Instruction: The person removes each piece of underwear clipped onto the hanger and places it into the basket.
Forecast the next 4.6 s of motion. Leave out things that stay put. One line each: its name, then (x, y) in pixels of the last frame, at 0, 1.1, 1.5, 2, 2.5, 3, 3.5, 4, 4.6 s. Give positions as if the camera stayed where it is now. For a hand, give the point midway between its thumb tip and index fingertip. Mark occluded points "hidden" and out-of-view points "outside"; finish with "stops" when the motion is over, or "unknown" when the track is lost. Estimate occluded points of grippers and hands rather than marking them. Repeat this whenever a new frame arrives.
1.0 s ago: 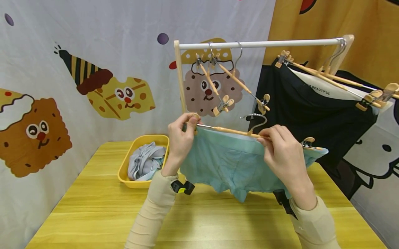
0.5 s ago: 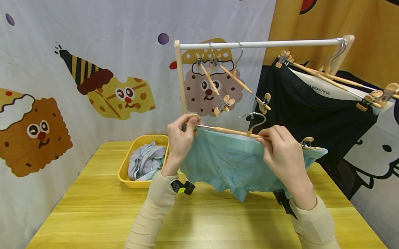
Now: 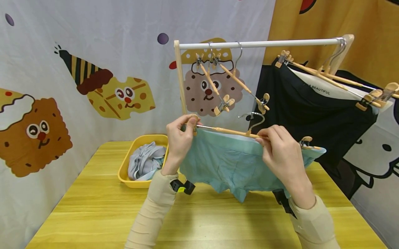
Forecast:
teal underwear: (234, 163) (268, 197) (267, 197) (265, 197) (264, 198) (264, 198) (261, 194) stops
wooden clip hanger: (248, 134) (247, 134) (245, 135) (239, 135) (235, 137) (231, 139) (222, 135) (218, 134) (217, 134)
left hand: (199, 118) (197, 116) (195, 111) (218, 125) (230, 137) (226, 137) (216, 133) (212, 133) (212, 133)
right hand: (261, 138) (260, 137) (257, 137) (251, 139) (248, 140) (245, 140) (269, 129) stops

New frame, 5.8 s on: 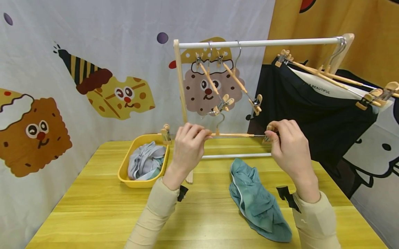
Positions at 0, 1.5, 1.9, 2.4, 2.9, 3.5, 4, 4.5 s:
teal underwear: (257, 202) (257, 202) (257, 202) (257, 202) (262, 206) (259, 203) (252, 198) (240, 189)
wooden clip hanger: (218, 134) (230, 138) (235, 135) (238, 134) (239, 135) (241, 135) stops
left hand: (212, 133) (225, 138) (230, 141) (253, 167) (265, 201) (258, 197) (251, 191) (236, 181)
right hand: (270, 130) (243, 140) (248, 137) (251, 136) (251, 137) (252, 138) (254, 137) (256, 137)

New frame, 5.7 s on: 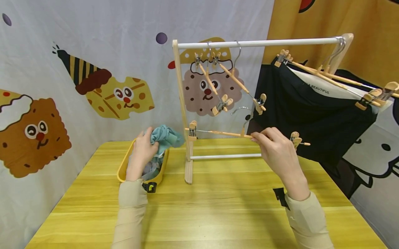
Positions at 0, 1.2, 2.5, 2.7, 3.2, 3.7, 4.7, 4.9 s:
teal underwear: (163, 138) (151, 151) (154, 155) (144, 158) stops
wooden clip hanger: (243, 135) (243, 136) (255, 133) (259, 131) (266, 129) (275, 130) (288, 121) (289, 116)
left hand: (156, 137) (147, 155) (152, 145) (164, 133) (188, 114) (192, 118) stops
right hand: (255, 138) (256, 139) (267, 134) (271, 131) (278, 130) (288, 131) (302, 124) (303, 119)

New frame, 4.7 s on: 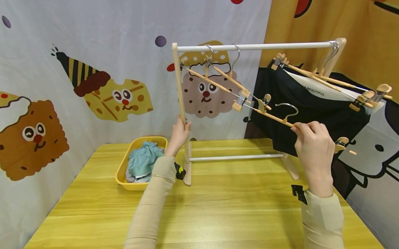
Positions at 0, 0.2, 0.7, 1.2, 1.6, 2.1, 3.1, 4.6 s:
wooden clip hanger: (285, 122) (286, 117) (289, 103) (285, 84) (276, 77) (272, 77) (262, 80) (245, 79)
right hand: (298, 125) (300, 120) (303, 104) (299, 84) (290, 77) (285, 75) (274, 79) (266, 75)

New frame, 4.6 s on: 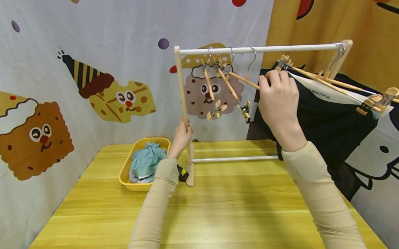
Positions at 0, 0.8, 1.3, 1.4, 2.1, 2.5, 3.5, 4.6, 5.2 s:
black underwear: (315, 121) (315, 121) (310, 121) (310, 121) (306, 120) (299, 122) (280, 138) (267, 152) (256, 156)
wooden clip hanger: (318, 77) (317, 77) (318, 78) (318, 78) (316, 77) (312, 74) (293, 96) (268, 123) (259, 128)
left hand: (192, 123) (191, 123) (191, 123) (191, 123) (191, 123) (191, 123) (191, 123) (185, 118) (205, 122)
right hand: (267, 77) (330, 70) (331, 84) (332, 85) (332, 81) (328, 78) (307, 99) (281, 126) (272, 131)

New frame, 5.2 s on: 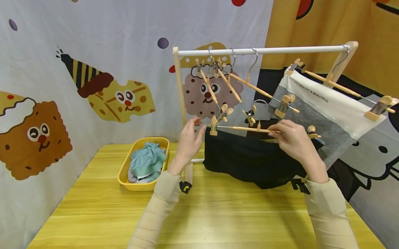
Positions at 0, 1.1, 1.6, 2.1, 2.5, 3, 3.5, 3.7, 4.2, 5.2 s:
black underwear: (256, 158) (243, 163) (242, 164) (240, 165) (238, 166) (238, 167) (238, 168) (238, 168) (261, 194) (261, 195)
wooden clip hanger: (259, 129) (249, 134) (247, 135) (246, 137) (245, 137) (244, 137) stops
left hand: (205, 122) (206, 127) (204, 128) (202, 129) (201, 129) (200, 129) (199, 130) (200, 130) (199, 130) (202, 126)
right hand: (271, 132) (263, 136) (260, 137) (259, 138) (258, 138) (257, 139) stops

